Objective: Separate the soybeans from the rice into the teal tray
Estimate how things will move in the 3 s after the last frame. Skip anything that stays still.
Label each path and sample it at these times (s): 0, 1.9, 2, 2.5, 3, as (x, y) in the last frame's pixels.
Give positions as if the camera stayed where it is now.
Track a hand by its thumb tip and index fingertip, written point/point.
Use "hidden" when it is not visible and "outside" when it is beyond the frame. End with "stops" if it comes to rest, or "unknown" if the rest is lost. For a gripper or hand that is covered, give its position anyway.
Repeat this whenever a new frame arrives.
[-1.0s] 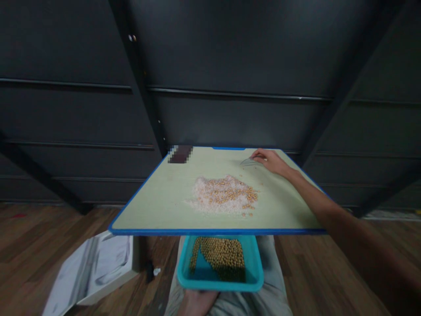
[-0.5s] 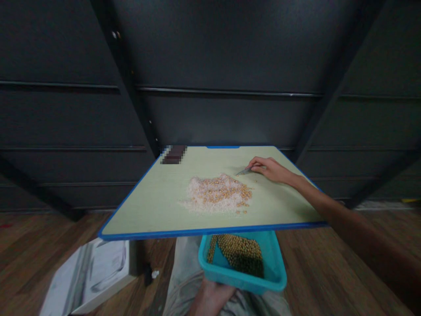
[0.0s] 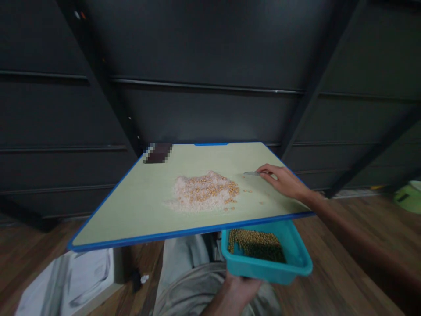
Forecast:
teal plastic tray of soybeans: (264, 251) (242, 250) stops
clear plastic scraper: (252, 174) (244, 183) (246, 185) (246, 193) (245, 196)
left hand: (251, 245)/(255, 234) (229, 241)/(226, 229) (228, 240)/(226, 229) (224, 240)/(228, 228) (224, 238)/(229, 230)
right hand: (262, 174)/(256, 173) (253, 183)/(248, 181) (254, 184)/(250, 183) (257, 192)/(252, 190) (257, 196)/(251, 194)

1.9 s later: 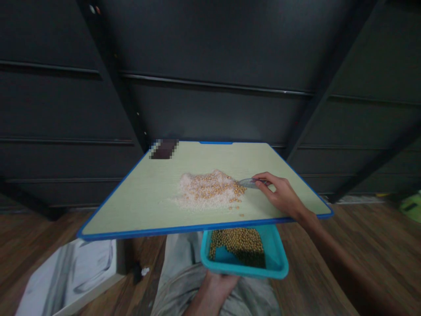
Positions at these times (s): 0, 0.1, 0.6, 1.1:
clear plastic scraper: (249, 183) (250, 185) (250, 193) (250, 196)
right hand: (257, 183)/(253, 181) (259, 185)/(254, 183) (262, 193)/(256, 190) (261, 196)/(255, 194)

